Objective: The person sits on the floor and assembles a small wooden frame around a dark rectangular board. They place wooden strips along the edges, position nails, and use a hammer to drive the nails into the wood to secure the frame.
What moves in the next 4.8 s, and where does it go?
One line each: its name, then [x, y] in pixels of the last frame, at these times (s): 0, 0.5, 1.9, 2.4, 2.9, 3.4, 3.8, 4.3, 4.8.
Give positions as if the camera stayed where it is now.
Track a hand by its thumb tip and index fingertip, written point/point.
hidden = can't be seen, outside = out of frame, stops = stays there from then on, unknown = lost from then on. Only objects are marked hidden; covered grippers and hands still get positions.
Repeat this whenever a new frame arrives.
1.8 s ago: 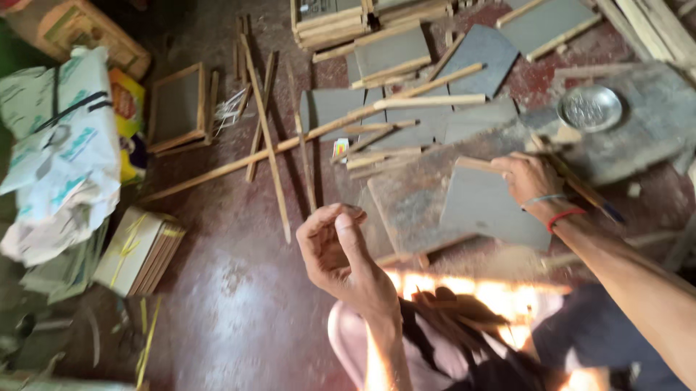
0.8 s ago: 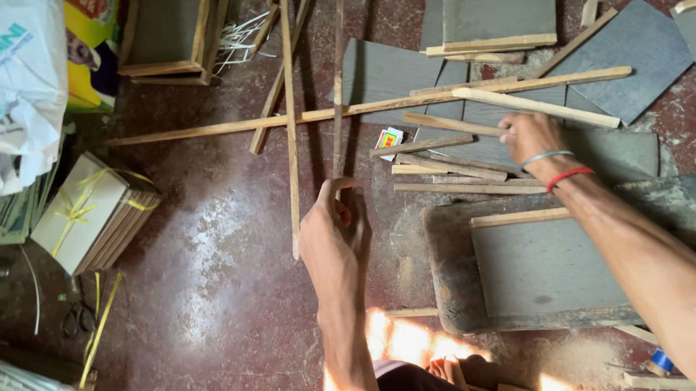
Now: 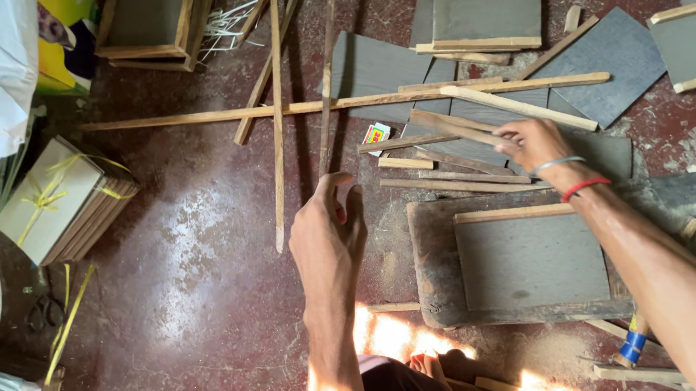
grayish brown wooden strip: [464, 131] [452, 156] [528, 283] [518, 286] [521, 290] [518, 288] [516, 287] [531, 291] [530, 295]
left hand: [354, 194]/[346, 180] [357, 197]/[349, 183] [458, 303]/[460, 286] [452, 304]/[454, 290] [454, 311]/[456, 295] [442, 301]/[448, 285] [452, 303]/[451, 289] [442, 274]/[451, 262] [486, 245]/[494, 235]
right hand: [492, 151]/[492, 133] [494, 164]/[490, 156] [617, 310]/[621, 296] [608, 313]/[612, 299] [605, 315]/[611, 298] [603, 317]/[608, 301] [603, 318]/[608, 301] [609, 317]/[620, 288] [600, 310]/[613, 277]

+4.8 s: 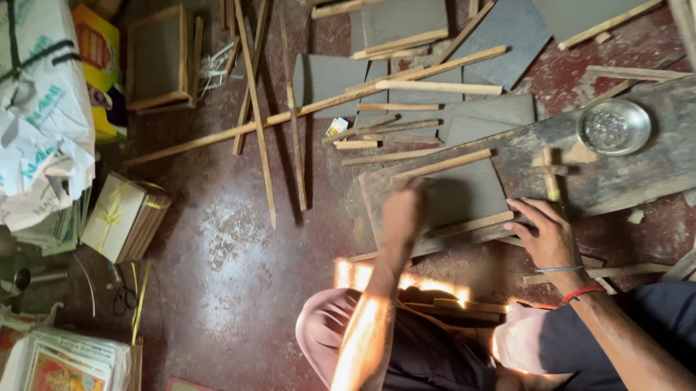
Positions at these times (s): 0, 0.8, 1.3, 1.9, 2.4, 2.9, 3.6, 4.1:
light brown wooden strip: [399, 106] [387, 101] [411, 77] [455, 266] [460, 278] [484, 222] [442, 177] [444, 165]
grayish brown wooden strip: [465, 227] [460, 224] [460, 224] [460, 224] [460, 224] [449, 228] [472, 268] [464, 241]
left hand: [423, 193]/[428, 185] [414, 111]/[418, 96] [411, 83]/[413, 80] [430, 256]/[435, 238] [428, 273]/[426, 252] [415, 252]/[410, 229] [430, 259]/[435, 250] [427, 218]/[430, 216]
right hand: [506, 224]/[511, 198] [494, 233]/[506, 195] [492, 232]/[504, 196] [488, 305]/[478, 295] [499, 307]/[492, 288] [524, 252]/[526, 235] [486, 179]/[478, 165] [480, 166]/[486, 144]

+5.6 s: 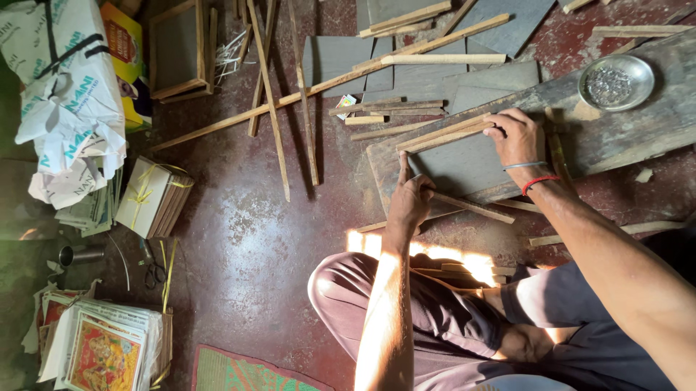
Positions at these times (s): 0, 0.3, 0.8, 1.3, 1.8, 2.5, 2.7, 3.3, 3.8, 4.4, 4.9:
dark rectangular board with attached wooden strip: [458, 164] [458, 164] [458, 164] [458, 164] [458, 164] [452, 191] [445, 189] [459, 191] [450, 178] [443, 161] [444, 161]
light brown wooden strip: [449, 137] [457, 167] [467, 198] [463, 199] [462, 211] [455, 213] [450, 199] [499, 181] [456, 204] [456, 204] [463, 194]
grayish brown wooden strip: [468, 206] [383, 189] [342, 150] [354, 139] stops
left hand: [425, 189]/[433, 186] [378, 205]/[382, 191] [362, 183]/[369, 177] [466, 223]/[474, 188] [447, 244]/[474, 205] [440, 235]/[464, 206] [438, 220]/[464, 196] [456, 242]/[448, 232] [422, 218]/[421, 214] [406, 195]/[396, 183] [405, 196]/[396, 184]
right hand: [484, 128]/[484, 119] [508, 162]/[505, 152] [515, 190]/[514, 179] [508, 192]/[509, 181] [508, 222]/[505, 199] [494, 226]/[479, 206] [484, 211]/[479, 199] [471, 219]/[471, 220] [496, 195]/[503, 190] [504, 178]/[500, 159] [514, 186]/[512, 172]

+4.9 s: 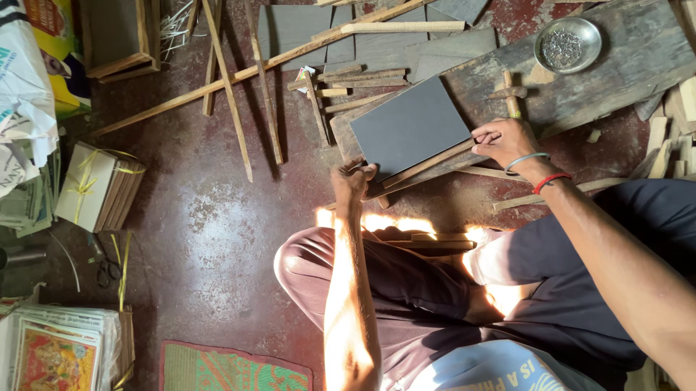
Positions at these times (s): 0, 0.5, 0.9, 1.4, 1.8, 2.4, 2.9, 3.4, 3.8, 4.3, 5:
left hand: [373, 167]/[364, 156] [376, 166]/[367, 157] [376, 168]/[367, 157] [370, 160]/[371, 153] [372, 167]/[370, 157] [375, 173]/[372, 167] [383, 175]/[378, 171] [380, 173]/[376, 168] [378, 168]/[374, 166] [379, 167]/[370, 157] [379, 171]/[368, 161]
right hand: [476, 151]/[474, 137] [473, 130]/[472, 127] [473, 130]/[473, 126] [471, 149]/[469, 138] [470, 154]/[470, 141] [479, 136]/[473, 131] [474, 136]/[471, 128] [473, 139]/[472, 134] [476, 132]/[477, 129] stops

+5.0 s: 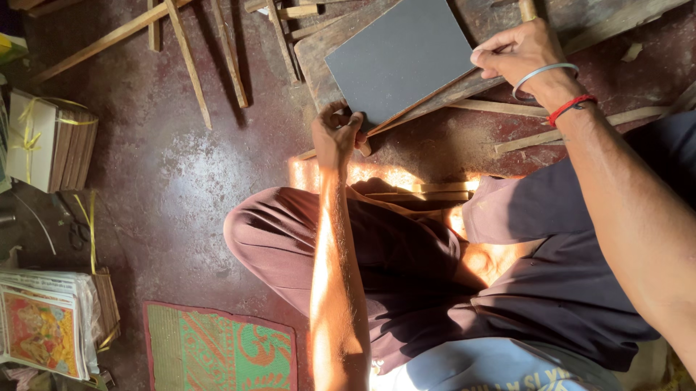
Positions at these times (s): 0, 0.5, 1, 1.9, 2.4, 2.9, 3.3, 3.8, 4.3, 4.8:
dark rectangular board with attached wooden strip: [400, 61] [402, 60] [401, 58] [396, 58] [395, 56] [351, 53] [359, 46] [367, 46] [371, 48] [374, 50]
light brown wooden strip: [419, 104] [421, 101] [422, 99] [418, 96] [417, 94] [419, 93] [424, 100] [432, 101] [430, 103] [426, 105]
left hand: [357, 114]/[345, 102] [369, 133]/[342, 95] [365, 129]/[340, 100] [357, 117]/[343, 108] [350, 115]/[355, 115] [326, 112]/[331, 112] [331, 107]/[334, 108] [336, 107]/[339, 106] [340, 110]/[341, 107] [342, 112]/[343, 108]
right hand: [477, 59]/[481, 56] [478, 61]/[479, 57] [474, 79]/[477, 56] [473, 74]/[477, 60] [474, 67]/[481, 61] [476, 68]/[483, 64] [474, 85]/[472, 65] [475, 88]/[472, 66] [472, 84]/[470, 63] [475, 84]/[474, 69]

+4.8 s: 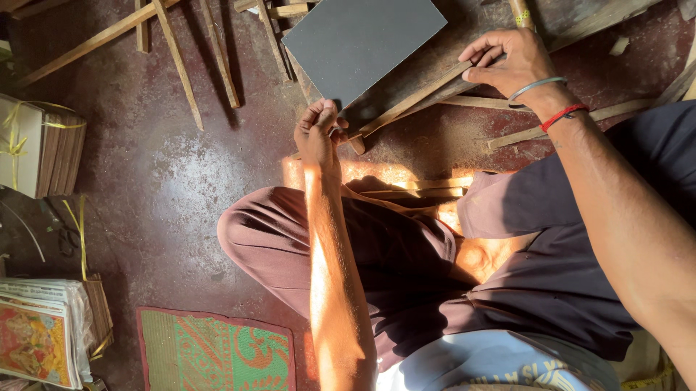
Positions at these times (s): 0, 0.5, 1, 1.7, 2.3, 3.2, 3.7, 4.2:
dark rectangular board with attached wooden strip: [364, 42] [379, 48] [393, 48] [394, 56] [394, 58] [394, 60] stops
left hand: [334, 106]/[334, 103] [342, 108]/[344, 108] [349, 108]/[348, 105] [354, 111]/[344, 104] [352, 111]/[343, 105] [353, 115]/[347, 110] [355, 117]/[344, 110] [385, 128]/[386, 108]
right hand: [467, 76]/[465, 61] [469, 78]/[463, 46] [472, 48]/[470, 44] [474, 54]/[474, 46] [474, 58]/[475, 49] [474, 58]/[474, 50] [472, 64]/[469, 44] [480, 66]/[472, 64]

